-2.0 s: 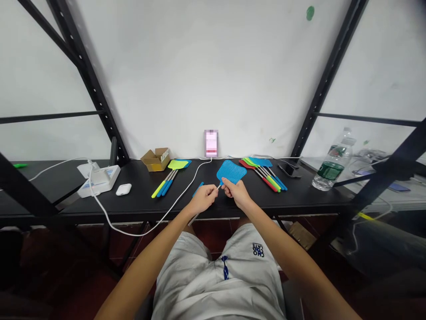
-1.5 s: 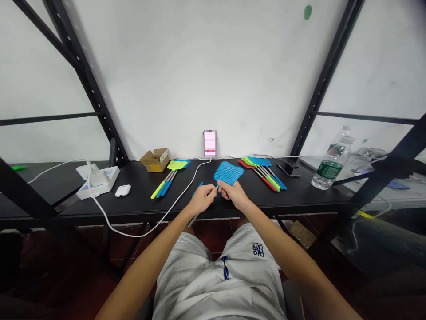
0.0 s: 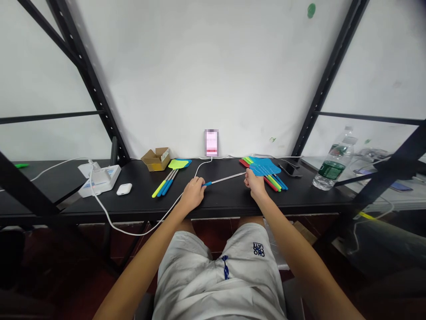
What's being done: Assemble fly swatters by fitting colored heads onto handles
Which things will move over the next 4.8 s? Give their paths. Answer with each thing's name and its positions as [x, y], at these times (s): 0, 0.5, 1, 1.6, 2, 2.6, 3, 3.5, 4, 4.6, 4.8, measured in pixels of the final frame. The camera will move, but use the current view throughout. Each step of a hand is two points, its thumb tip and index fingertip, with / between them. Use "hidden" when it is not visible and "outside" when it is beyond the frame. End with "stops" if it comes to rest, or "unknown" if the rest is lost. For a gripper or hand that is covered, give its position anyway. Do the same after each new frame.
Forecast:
blue fly swatter head: [264, 167] [265, 169] [266, 168] [249, 170] [250, 170] [251, 170] [248, 167] [248, 166] [246, 166] [247, 170] [249, 170]
left hand: [204, 186]/[206, 187] [205, 183]/[207, 183] [207, 184]/[209, 184] [212, 187]/[211, 186] stops
right hand: [246, 169]/[251, 174] [247, 170]/[253, 175] [248, 169]/[253, 175] [231, 172]/[235, 182] [231, 173]/[235, 182] [233, 172]/[237, 180] [237, 169]/[238, 176] [235, 170]/[237, 176] [234, 171]/[237, 178] [231, 172]/[233, 180] [231, 172]/[234, 179]

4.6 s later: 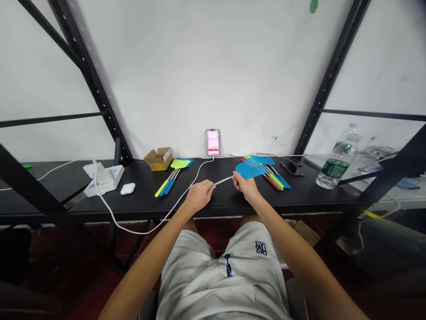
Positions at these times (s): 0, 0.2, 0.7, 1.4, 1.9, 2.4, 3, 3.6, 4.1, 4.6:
blue fly swatter head: [250, 169] [251, 169] [263, 164] [262, 164] [259, 164] [246, 168] [178, 151] [178, 164] stops
telescopic metal rod: [224, 180] [224, 180] [230, 178] [230, 178] [229, 178] [223, 179] [166, 168] [168, 175] stops
red fly swatter head: [244, 159] [244, 159] [244, 159] [244, 159] [244, 159] [244, 159] [244, 159] [244, 159] [245, 164] [226, 152]
red swatter handle grip: [273, 183] [273, 183] [273, 183] [273, 183] [273, 183] [273, 183] hidden hidden hidden [251, 172]
telescopic metal rod: hidden hidden hidden hidden hidden hidden [258, 171] [258, 171] [255, 173] [242, 163]
left hand: [214, 187]/[213, 190] [214, 187]/[214, 190] [215, 188]/[214, 191] [214, 187]/[212, 191] [214, 187]/[212, 191] [214, 186]/[214, 188] [164, 178]/[166, 176] [163, 182]/[161, 179] [168, 180]/[163, 181] [187, 172]/[185, 174]
right hand: [233, 172]/[235, 179] [234, 171]/[236, 179] [247, 166]/[249, 172] [249, 166]/[253, 170] [246, 167]/[249, 172] [233, 172]/[235, 177] [261, 174]/[263, 173] [263, 178]/[266, 177] [259, 179]/[260, 180] [251, 174]/[250, 173]

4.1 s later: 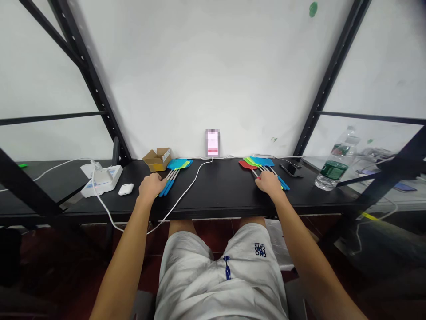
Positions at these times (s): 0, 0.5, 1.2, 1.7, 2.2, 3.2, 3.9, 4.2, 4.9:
red fly swatter head: [246, 164] [228, 152] [202, 156] [235, 162] [236, 169] [234, 174] [245, 171] [238, 173] [235, 173]
red swatter handle grip: hidden [252, 173] [215, 203] [199, 211] [199, 214] [196, 219] stops
telescopic metal rod: [255, 174] [243, 164] [207, 174] [221, 181] [222, 184] [219, 187] stops
left hand: [167, 180]/[162, 181] [187, 173]/[185, 174] [216, 181]/[212, 187] [221, 187]/[221, 191] [223, 190]/[222, 194] stops
right hand: [259, 180]/[260, 181] [252, 174]/[250, 174] [213, 196]/[213, 195] [229, 172]/[225, 182] [228, 178]/[231, 185] [219, 182]/[225, 189] [231, 174]/[238, 183] [223, 177]/[230, 188] [221, 177]/[227, 190]

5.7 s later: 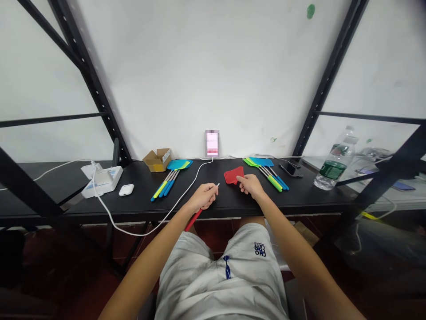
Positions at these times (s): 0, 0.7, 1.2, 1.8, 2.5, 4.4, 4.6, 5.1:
red swatter handle grip: [194, 219] [194, 216] [201, 194] [206, 185] [200, 183] [206, 183] [205, 184] [209, 189]
telescopic metal rod: [217, 186] [220, 189] [230, 181] [234, 176] [226, 183] [227, 178] [227, 178] [227, 183]
left hand: [220, 188]/[217, 194] [225, 192]/[221, 199] [217, 190]/[216, 194] [203, 186]/[207, 178] [216, 190]/[215, 190] [202, 186]/[208, 184] [204, 186]/[208, 185] [215, 189]/[214, 190]
right hand: [237, 178]/[241, 183] [218, 186]/[224, 194] unknown

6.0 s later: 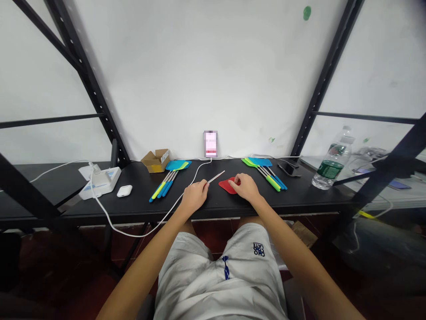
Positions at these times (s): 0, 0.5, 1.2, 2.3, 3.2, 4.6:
red fly swatter head: [228, 186] [229, 187] [243, 163] [239, 166] hidden [277, 159]
telescopic metal rod: [216, 176] [216, 177] [219, 179] [217, 180] [223, 182] [232, 178]
left hand: [208, 185]/[206, 188] [208, 185]/[205, 188] [211, 187]/[209, 190] [209, 187]/[208, 193] [216, 188]/[215, 195] [210, 192]/[204, 199]
right hand: [230, 181]/[235, 184] [228, 192]/[238, 182] [239, 170]/[240, 170] [236, 173]/[234, 175] unknown

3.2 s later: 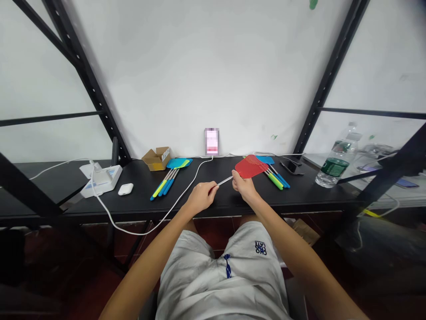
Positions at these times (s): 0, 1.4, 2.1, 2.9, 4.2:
red fly swatter head: hidden [282, 156] [288, 157] [323, 149] [396, 192]
red swatter handle grip: [212, 189] [203, 191] [195, 191] [212, 192] [237, 190]
telescopic metal rod: [225, 180] [234, 177] [232, 178] [263, 172] [313, 191]
left hand: [218, 187]/[216, 194] [212, 191]/[205, 198] [203, 191]/[196, 198] [219, 193]/[214, 196] [215, 181]/[217, 182]

